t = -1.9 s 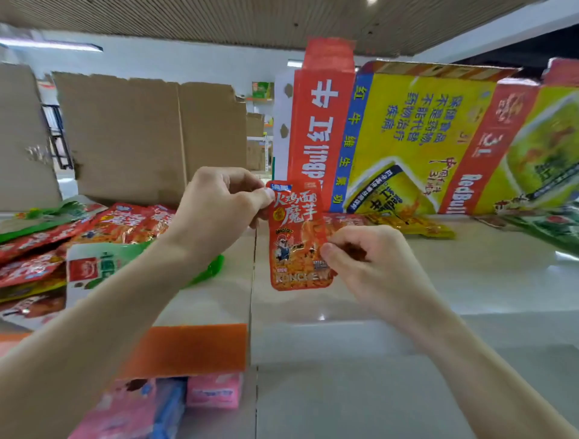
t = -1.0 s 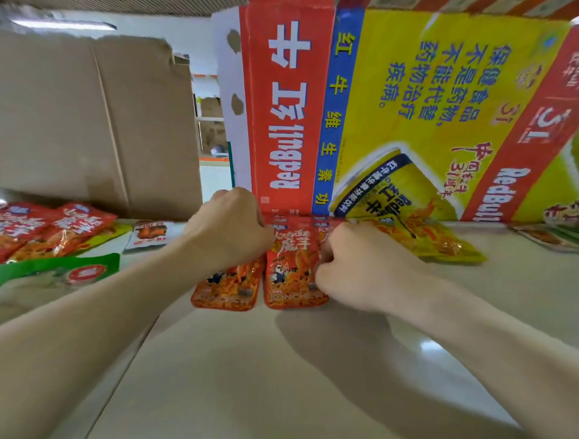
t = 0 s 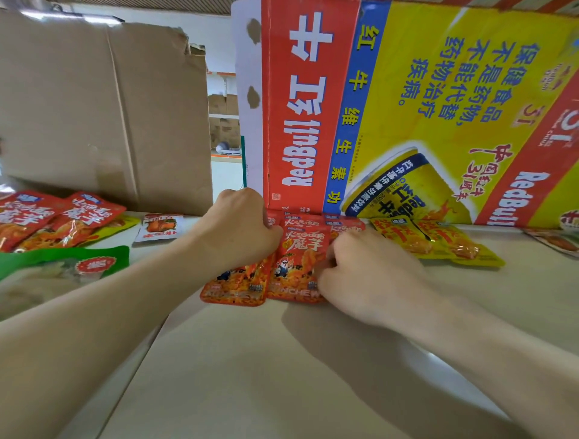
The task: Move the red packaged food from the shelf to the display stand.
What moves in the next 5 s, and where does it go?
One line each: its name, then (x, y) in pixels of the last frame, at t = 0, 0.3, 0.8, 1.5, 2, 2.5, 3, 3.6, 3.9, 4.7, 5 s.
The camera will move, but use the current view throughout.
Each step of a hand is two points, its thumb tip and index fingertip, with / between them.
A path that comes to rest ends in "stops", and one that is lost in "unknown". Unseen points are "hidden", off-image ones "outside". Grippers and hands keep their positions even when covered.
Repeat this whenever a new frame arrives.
red konjac snack packet: hidden hidden hidden hidden hidden outside outside outside outside (28, 242) (250, 210)
left hand: (284, 213)/(267, 222) (289, 220)/(269, 225) (305, 209)/(286, 210) (95, 233)/(114, 176) outside outside outside outside outside (71, 163)/(79, 183) (233, 134)/(239, 166)
right hand: (313, 252)/(338, 267) (316, 253)/(341, 264) (302, 225)/(325, 221) (151, 228)/(178, 183) outside outside outside outside outside (154, 287)/(155, 330) (330, 256)/(342, 310)

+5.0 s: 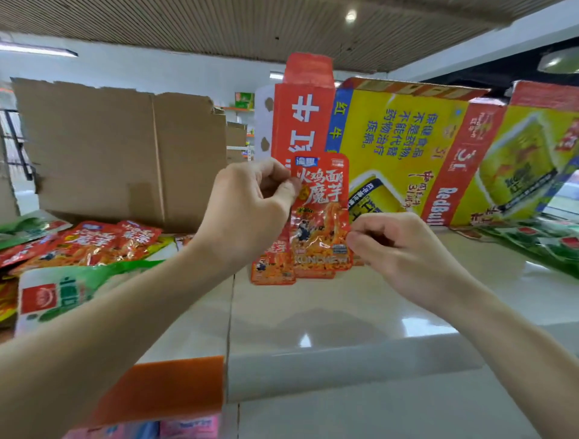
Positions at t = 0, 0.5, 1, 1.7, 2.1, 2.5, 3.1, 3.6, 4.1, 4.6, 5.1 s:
red konjac snack packet: (320, 212) (362, 182) (347, 238) (345, 258) stops
left hand: (295, 176)/(299, 192) (345, 150)/(341, 167) (336, 210)/(322, 220) (328, 237)/(317, 249) (334, 239)/(325, 247) (335, 237)/(323, 246) (351, 193)/(338, 180) (284, 215)/(271, 177) (17, 253)/(16, 210) outside outside
right hand: (348, 237)/(359, 262) (384, 197)/(401, 217) (364, 243)/(371, 252) (366, 258)/(381, 265) (363, 257)/(382, 265) (357, 249)/(389, 256) (376, 206)/(375, 193) (295, 211)/(296, 168) (56, 229)/(57, 149) outside outside

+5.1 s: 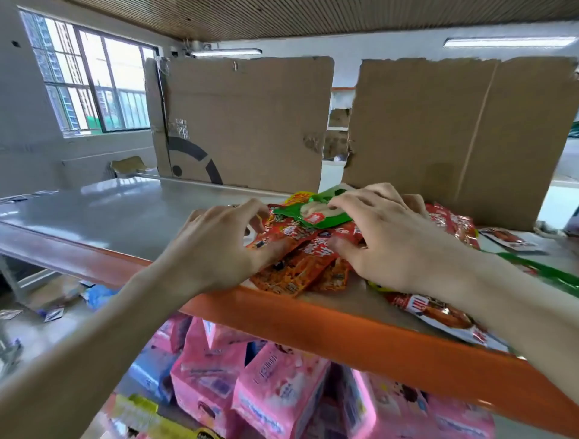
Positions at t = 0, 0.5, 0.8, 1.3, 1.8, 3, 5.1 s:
red konjac snack packet: (271, 235) (266, 234) (260, 211) (365, 182) (468, 191) outside outside
left hand: (296, 243)/(274, 218) (279, 242)/(258, 225) (261, 209)/(236, 210) (351, 152)/(345, 192) (451, 156)/(461, 166) outside outside
right hand: (325, 230)/(324, 190) (329, 224)/(326, 195) (331, 222)/(327, 200) (369, 184)/(351, 208) (485, 209)/(470, 239) outside outside

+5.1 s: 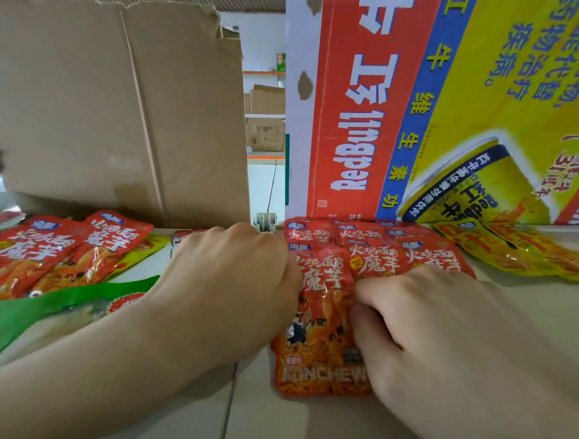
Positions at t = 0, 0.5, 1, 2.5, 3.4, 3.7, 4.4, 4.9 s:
red konjac snack packet: (32, 253) (32, 253) (32, 253) outside outside outside (435, 163) (399, 255)

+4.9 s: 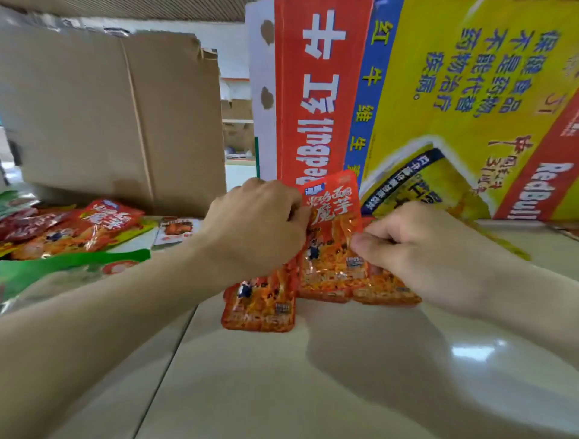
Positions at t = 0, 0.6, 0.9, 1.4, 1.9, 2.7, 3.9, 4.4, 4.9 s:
red konjac snack packet: (330, 232) (332, 269) (326, 275) (323, 286) (323, 286) (335, 297) stops
left hand: (308, 200)/(291, 221) (317, 223)/(290, 240) (318, 231)/(289, 241) (313, 238)/(281, 256) (317, 239)/(289, 248) (325, 209)/(305, 219) outside outside outside
right hand: (347, 232)/(389, 267) (338, 266)/(337, 294) (334, 265)/(329, 274) (321, 271)/(365, 297) (316, 269)/(366, 294) (344, 224)/(372, 242) outside outside outside

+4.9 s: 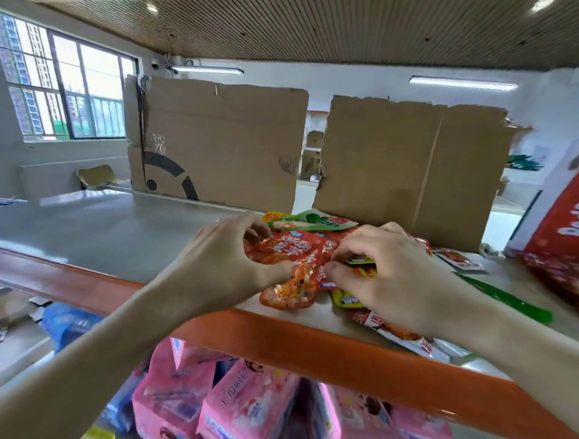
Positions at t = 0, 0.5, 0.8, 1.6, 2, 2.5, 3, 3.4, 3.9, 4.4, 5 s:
red konjac snack packet: (282, 253) (348, 245) (401, 240) outside outside outside outside outside outside outside outside
left hand: (303, 268)/(278, 234) (322, 219)/(322, 222) (372, 216)/(386, 219) outside outside outside outside outside outside outside outside
right hand: (320, 262)/(327, 270) (364, 253)/(348, 265) (429, 278)/(417, 296) outside outside outside outside outside outside outside outside

